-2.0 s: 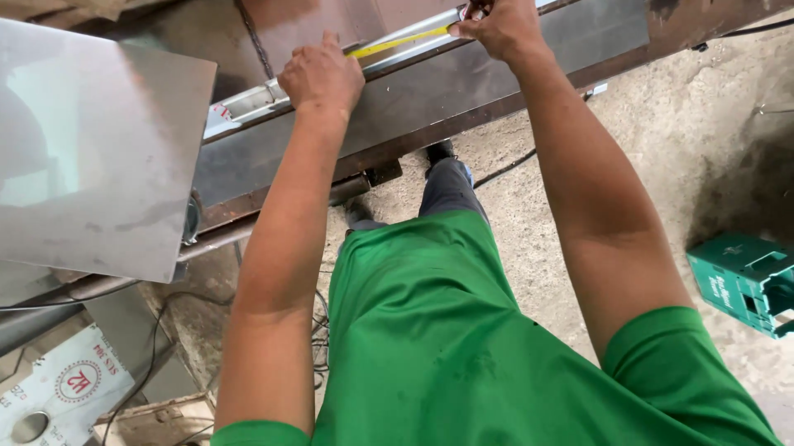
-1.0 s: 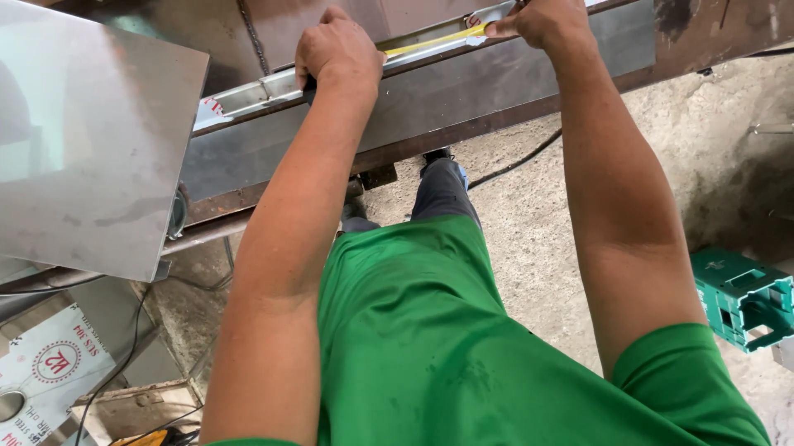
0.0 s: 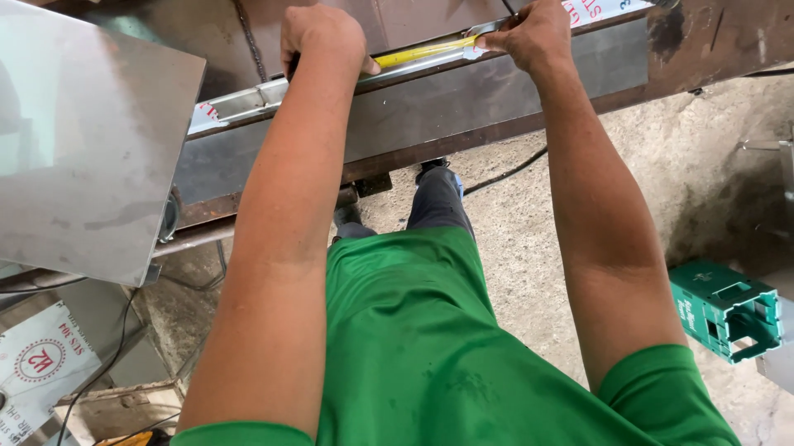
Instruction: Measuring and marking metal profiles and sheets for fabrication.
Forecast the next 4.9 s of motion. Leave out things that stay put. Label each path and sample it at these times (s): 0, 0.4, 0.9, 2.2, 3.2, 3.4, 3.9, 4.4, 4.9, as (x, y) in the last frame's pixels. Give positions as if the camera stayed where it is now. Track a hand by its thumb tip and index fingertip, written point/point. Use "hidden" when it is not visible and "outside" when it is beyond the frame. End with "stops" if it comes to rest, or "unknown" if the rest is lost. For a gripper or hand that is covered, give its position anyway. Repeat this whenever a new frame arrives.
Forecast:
black tape measure with yellow blade: (295, 66) (295, 65) (295, 64) (302, 66) (399, 69) stops
thin metal scriber: (510, 10) (510, 10) (510, 9) (392, 139) (386, 190) stops
left hand: (378, 73)/(328, 61) (378, 74)/(328, 59) (386, 74)/(328, 58) (389, 80)/(333, 62) (387, 78)/(340, 71) stops
right hand: (482, 42)/(507, 35) (484, 42)/(505, 38) (485, 43)/(503, 37) (386, 140)/(392, 138) (391, 199)/(405, 158) stops

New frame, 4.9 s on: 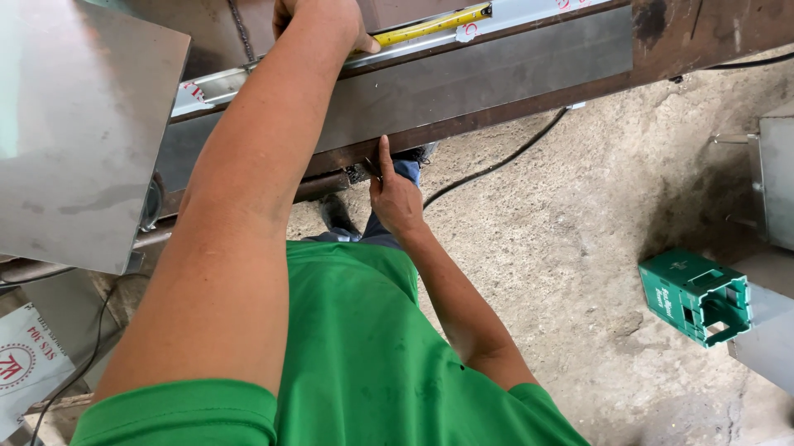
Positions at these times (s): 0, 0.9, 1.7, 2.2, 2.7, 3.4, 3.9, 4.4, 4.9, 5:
thin metal scriber: (372, 170) (376, 171) (399, 62) (398, 63) (400, 63) (402, 67) (404, 68) (415, 74) (410, 68) (410, 68)
left hand: (374, 49)/(324, 37) (375, 53)/(326, 40) (380, 55)/(330, 45) (379, 58)/(331, 48) (381, 57)/(331, 50) (382, 59)/(331, 54) stops
right hand: (374, 180)/(392, 136) (372, 176)/(387, 136) (399, 70)/(401, 56) (400, 72)/(402, 58) (401, 73)/(404, 59) (404, 72)/(405, 62) (406, 72)/(407, 63) (415, 75)/(414, 66) (412, 69)/(409, 60) (412, 69)/(409, 62)

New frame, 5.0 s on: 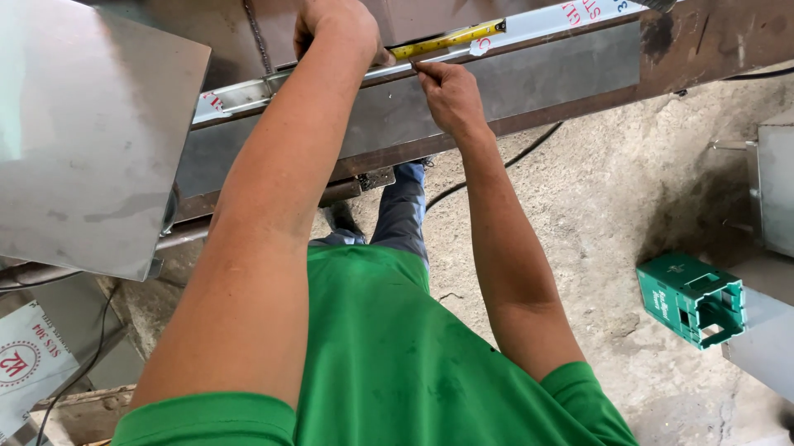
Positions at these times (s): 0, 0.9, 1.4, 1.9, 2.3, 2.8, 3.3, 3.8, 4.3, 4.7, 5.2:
black tape measure with yellow blade: (402, 52) hidden hidden (391, 196) stops
steel try square with dark handle: hidden hidden hidden hidden (427, 143) (437, 191) (434, 193) (440, 188) stops
thin metal scriber: (418, 69) (453, 154) (428, 171) (447, 178) hidden hidden hidden hidden hidden hidden hidden
left hand: (393, 65)/(341, 53) (359, 155)/(337, 119) (406, 24)/(369, 17) unknown
right hand: (420, 72)/(417, 63) (446, 163)/(444, 163) (423, 177)/(422, 172) (438, 184)/(435, 178) (438, 202)/(428, 190) (433, 237)/(426, 230) (437, 232)/(427, 237) (443, 232)/(433, 237) stops

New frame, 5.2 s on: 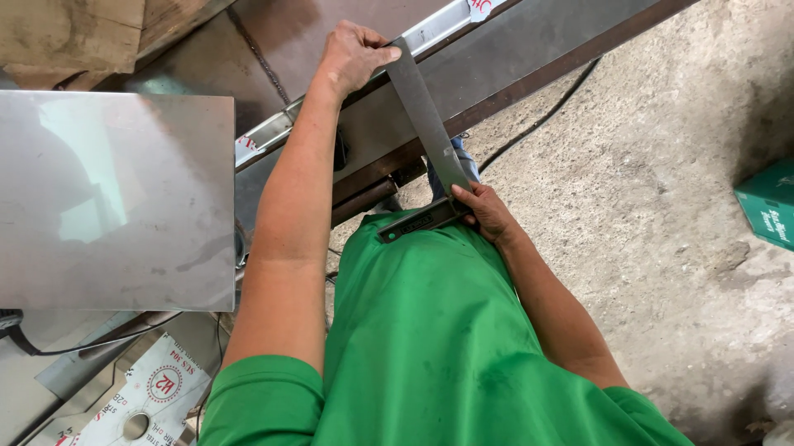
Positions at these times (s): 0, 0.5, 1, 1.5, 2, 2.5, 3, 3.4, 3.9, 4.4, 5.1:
steel try square with dark handle: (437, 141) (436, 140) (436, 141) (434, 140) (434, 141) (427, 144) (425, 148) (475, 135) (467, 174) outside (320, 11)
thin metal scriber: hidden hidden (481, 104) (415, 49) (409, 48) (404, 46) (455, 173) (496, 150) (482, 173) (469, 194) (433, 162)
left hand: (395, 54)/(387, 47) (394, 53)/(385, 46) (395, 54)/(385, 49) (394, 53)/(381, 50) (391, 56)/(378, 53) (386, 54)/(373, 53) (389, 64)/(377, 55) (370, 78)/(342, 36) (422, 109)/(444, 94) (384, 54)/(376, 52) (388, 65)/(377, 59)
right hand: (454, 187)/(449, 194) (455, 186)/(449, 192) (482, 120)/(478, 103) (423, 58)/(417, 43) (436, 85)/(432, 84) (413, 54)/(407, 46) (440, 188)/(456, 196) (477, 165)/(478, 174) (488, 172)/(482, 186) (471, 196)/(464, 219) (428, 171)/(420, 188)

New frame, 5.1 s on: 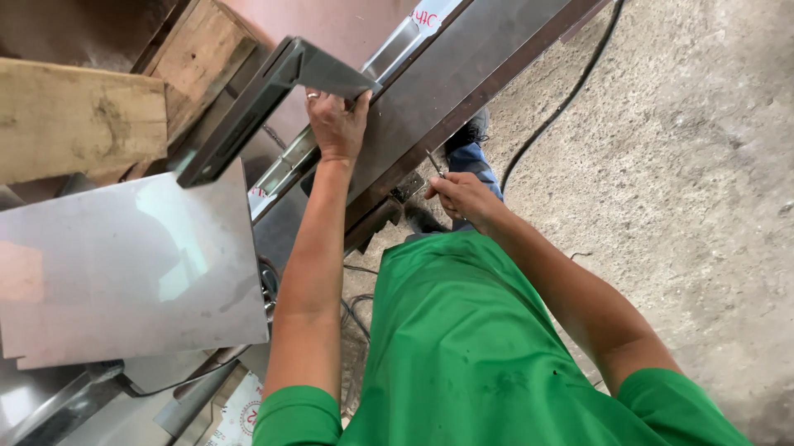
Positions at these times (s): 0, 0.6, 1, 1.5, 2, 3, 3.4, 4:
steel try square with dark handle: (295, 67) (293, 84) (306, 78) (296, 76) (300, 77) (315, 81) stops
thin metal scriber: (437, 167) (389, 129) (417, 92) outside (308, 29) (395, 93) stops
left hand: (369, 92)/(357, 89) (367, 93)/(353, 99) (367, 93)/(351, 108) (367, 97)/(353, 101) (368, 98)/(354, 118) stops
right hand: (433, 177)/(430, 196) (391, 141)/(387, 127) (418, 105)/(418, 98) (322, 52)/outside (318, 71)/(322, 52) (403, 99)/(398, 92) (399, 92)/(399, 86) (399, 91)/(401, 88)

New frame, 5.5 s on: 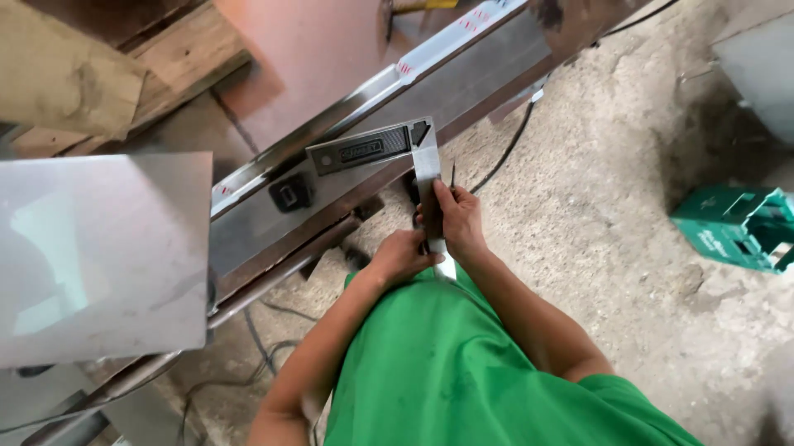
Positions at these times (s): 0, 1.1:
steel try square with dark handle: (427, 173) (615, 24)
thin metal scriber: (453, 178) (532, 59)
left hand: (440, 263)/(433, 248) (432, 229)/(422, 235)
right hand: (440, 186)/(430, 199) (557, 21)/(559, 44)

